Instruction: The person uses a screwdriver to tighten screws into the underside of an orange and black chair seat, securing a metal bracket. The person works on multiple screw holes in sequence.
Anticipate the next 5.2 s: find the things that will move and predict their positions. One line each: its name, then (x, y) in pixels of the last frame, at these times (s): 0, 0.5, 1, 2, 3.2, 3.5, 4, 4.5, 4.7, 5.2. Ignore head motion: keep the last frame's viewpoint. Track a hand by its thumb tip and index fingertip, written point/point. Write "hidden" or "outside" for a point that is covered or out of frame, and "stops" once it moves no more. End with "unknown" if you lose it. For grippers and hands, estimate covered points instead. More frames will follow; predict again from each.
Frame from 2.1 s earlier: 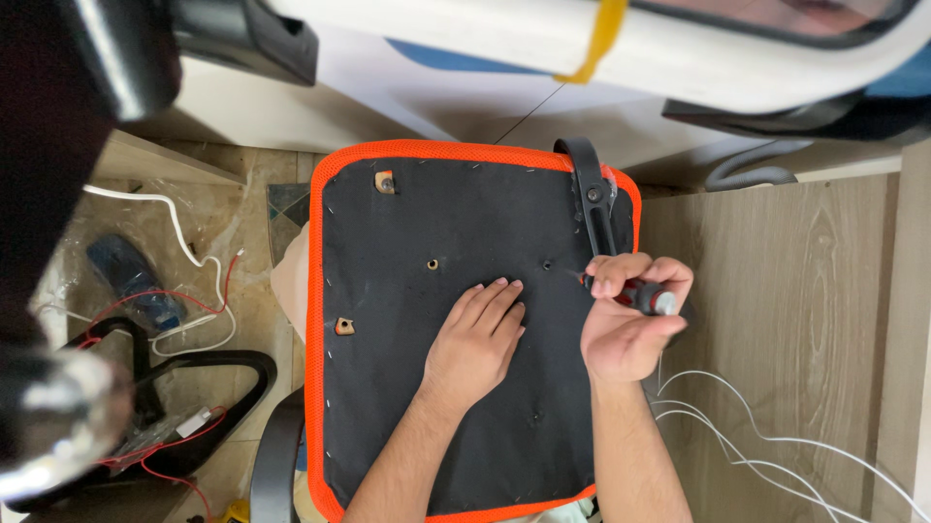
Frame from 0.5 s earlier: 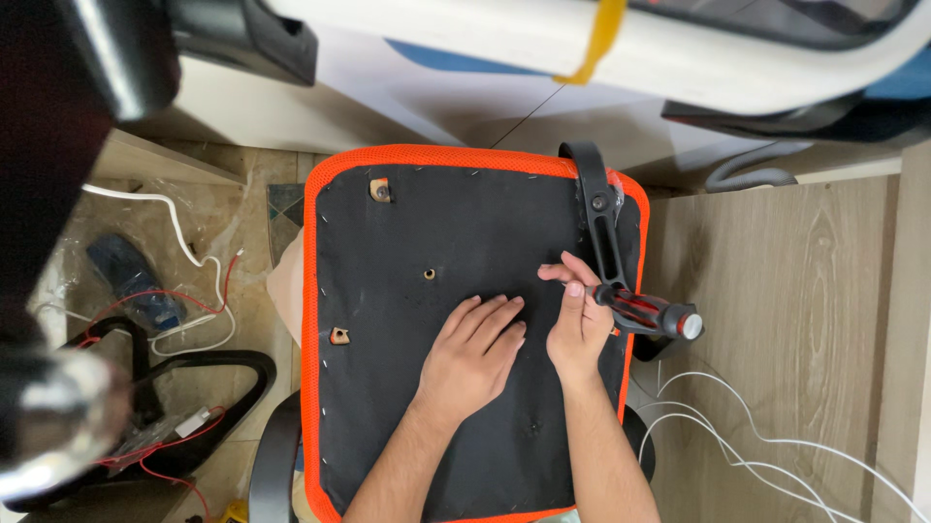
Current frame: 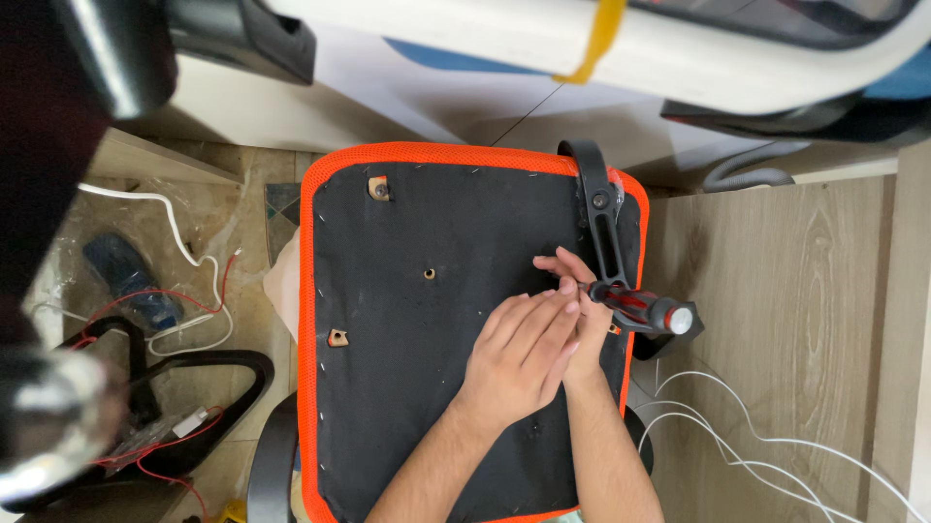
red and black screwdriver: (631, 304) (569, 337) (547, 321) (599, 311) (631, 285) (622, 289) (619, 312) (611, 308) (618, 292) (621, 286)
left hand: (573, 342)/(571, 306) (556, 323)/(562, 289) (546, 308)/(542, 283) (571, 293)/(578, 262) (580, 293)/(600, 255) (576, 294)/(594, 251) (577, 301)/(587, 264) (571, 310)/(584, 261) (570, 306)/(579, 264) (572, 300)/(574, 271)
right hand: (570, 281)/(558, 254) (535, 299)/(546, 258) (542, 293)/(552, 280) (546, 287)/(558, 268) (580, 298)/(604, 271) (580, 300)/(594, 264) (572, 302)/(574, 273) (563, 342)/(606, 295) (568, 338)/(611, 287) (555, 363)/(597, 299)

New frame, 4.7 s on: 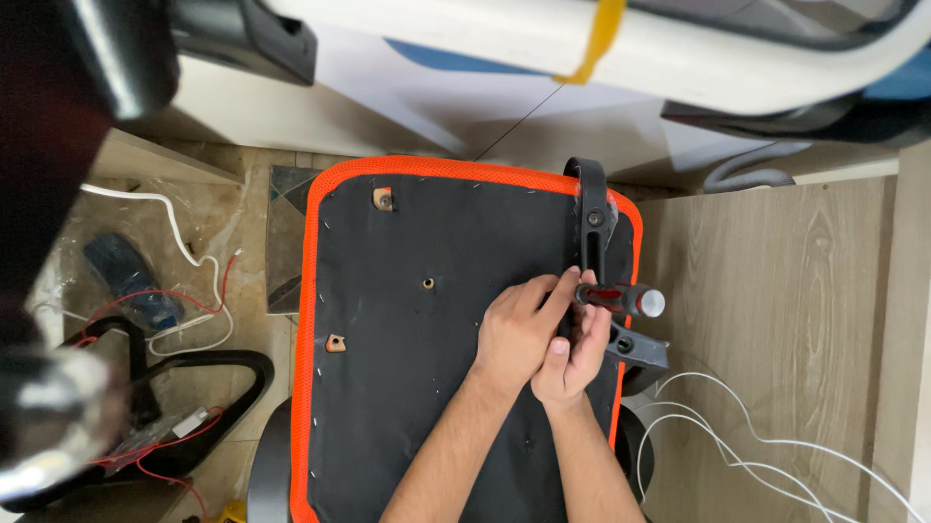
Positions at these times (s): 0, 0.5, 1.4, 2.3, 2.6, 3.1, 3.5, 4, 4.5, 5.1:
red and black screwdriver: (611, 298) (615, 293) (622, 316) (616, 328) (619, 330) (613, 331) (617, 333) (612, 339) (627, 342) (622, 325)
left hand: (564, 311)/(573, 270) (567, 305)/(569, 277) (563, 305)/(563, 288) (559, 304)/(558, 290) (559, 310)/(561, 292) (565, 319)/(567, 289) (560, 315)/(561, 293) (557, 310)/(559, 293) (558, 311)/(565, 288) (552, 309)/(563, 283)
right hand: (562, 343)/(605, 293) (549, 368)/(591, 305) (545, 366)/(581, 299) (542, 367)/(579, 306) (543, 365)/(582, 307) (537, 368)/(578, 310) (544, 371)/(580, 316) (604, 362)/(670, 346) (667, 383)/(666, 340) (700, 353)/(645, 327)

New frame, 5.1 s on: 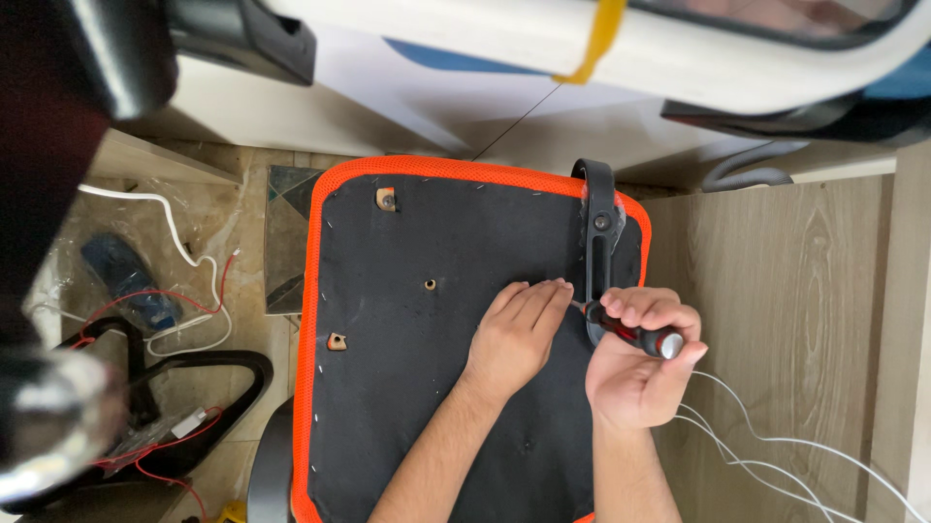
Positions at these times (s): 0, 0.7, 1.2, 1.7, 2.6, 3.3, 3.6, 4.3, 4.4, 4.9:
right hand: (704, 355)/(649, 329) (703, 366)/(662, 320) (695, 371)/(653, 329) (702, 360)/(664, 319) (695, 380)/(655, 325) (706, 367)/(647, 329) (695, 378)/(661, 323) (695, 381)/(665, 327) (697, 379)/(659, 329) (706, 369)/(650, 328)

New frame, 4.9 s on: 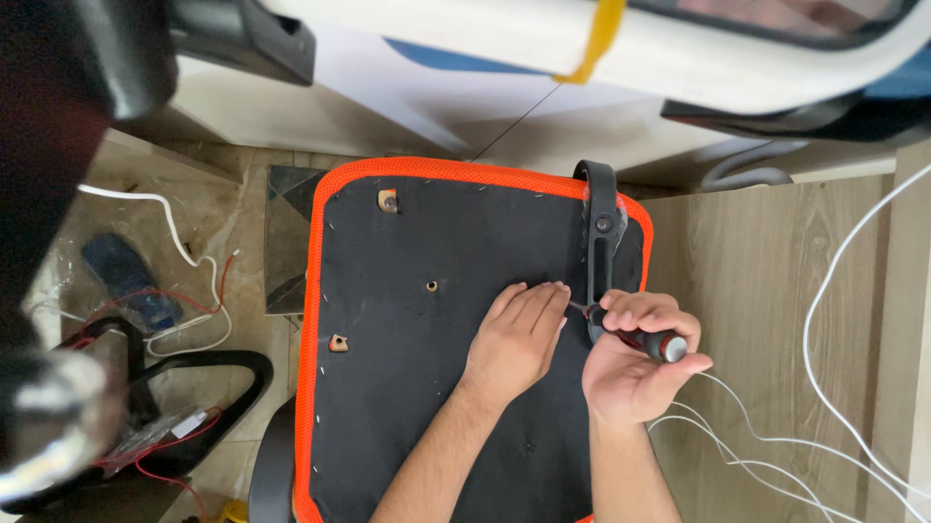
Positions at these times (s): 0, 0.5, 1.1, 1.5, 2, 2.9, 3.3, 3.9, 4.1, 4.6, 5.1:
red and black screwdriver: (631, 331) (633, 337) (632, 338) (634, 332) (639, 332) (638, 344) (645, 348) (624, 355) (637, 351) (634, 368) (587, 399)
left hand: (560, 320)/(564, 287) (560, 319)/(563, 287) (559, 319)/(563, 286) (555, 320)/(559, 284) (552, 321)/(556, 287) (556, 328)/(561, 291) (556, 329)/(561, 293) (554, 324)/(561, 288) (555, 325)/(562, 289) (548, 335)/(561, 297) (563, 346)/(570, 316)
right hand: (707, 370)/(650, 328) (705, 387)/(655, 329) (709, 380)/(651, 335) (708, 374)/(658, 328) (718, 372)/(648, 334) (725, 387)/(650, 349) (710, 398)/(668, 346) (674, 418)/(644, 353) (700, 410)/(664, 347) (609, 361)/(649, 357) (564, 376)/(606, 350)

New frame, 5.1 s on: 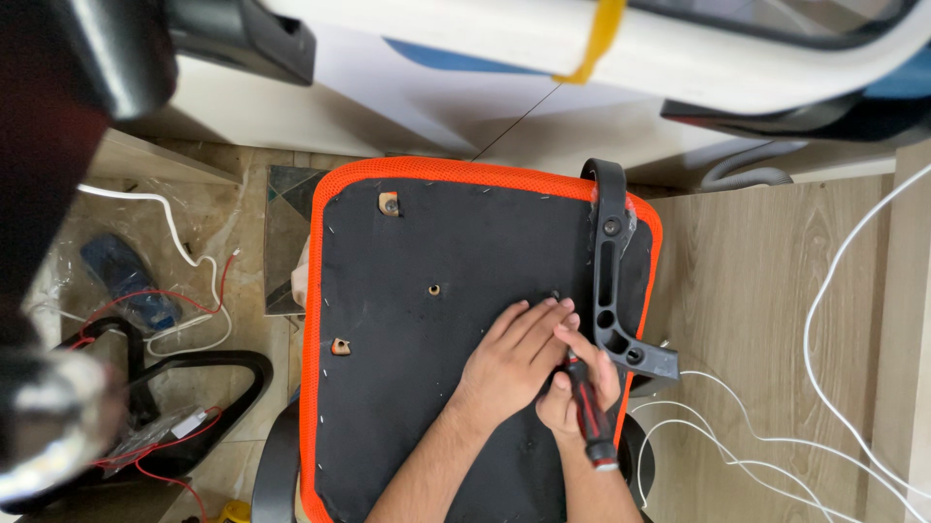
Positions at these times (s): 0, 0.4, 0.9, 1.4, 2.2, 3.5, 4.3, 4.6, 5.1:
red and black screwdriver: (586, 401) (598, 394) (617, 394) (575, 408) (585, 413) (579, 424) (580, 418) stops
left hand: (563, 348)/(570, 317) (555, 346)/(558, 326) (559, 346)/(564, 321) (560, 338)/(553, 320) (580, 395)/(573, 373) (577, 387)/(568, 379) (581, 390)/(575, 373) stops
right hand: (563, 378)/(605, 352) (569, 391)/(616, 359) (587, 389)/(623, 356) (559, 423)/(608, 416) (568, 425)/(595, 400) (564, 459)/(603, 435) (571, 455)/(594, 416) (569, 446)/(597, 410) (566, 435)/(595, 396)

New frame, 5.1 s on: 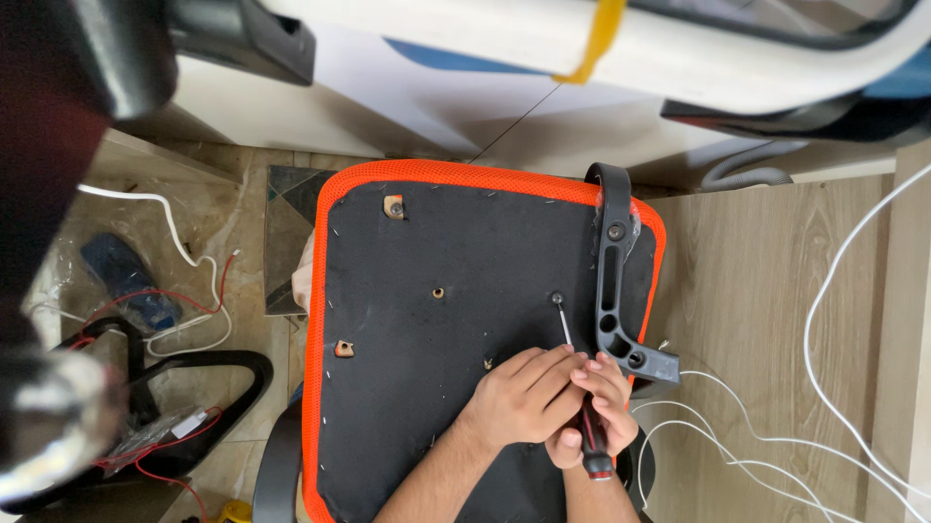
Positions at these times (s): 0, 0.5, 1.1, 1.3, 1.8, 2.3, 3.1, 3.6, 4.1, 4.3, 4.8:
left hand: (585, 387)/(579, 374) (586, 391)/(580, 379) (584, 383)/(580, 366) (584, 387)/(581, 369) (586, 396)/(582, 378) (581, 385)/(581, 366) (584, 395)/(583, 374) (590, 410)/(580, 394) (587, 403)/(580, 387) (587, 399)/(580, 380) (581, 381)/(576, 368)
right hand: (571, 436)/(599, 397) (575, 428)/(599, 393) (573, 444)/(602, 396) (575, 435)/(601, 400) (582, 456)/(605, 413) (579, 451)/(596, 416) (577, 450)/(595, 400) (585, 471)/(606, 419) (578, 460)/(596, 412) (581, 452)/(597, 409) (579, 450)/(596, 406)

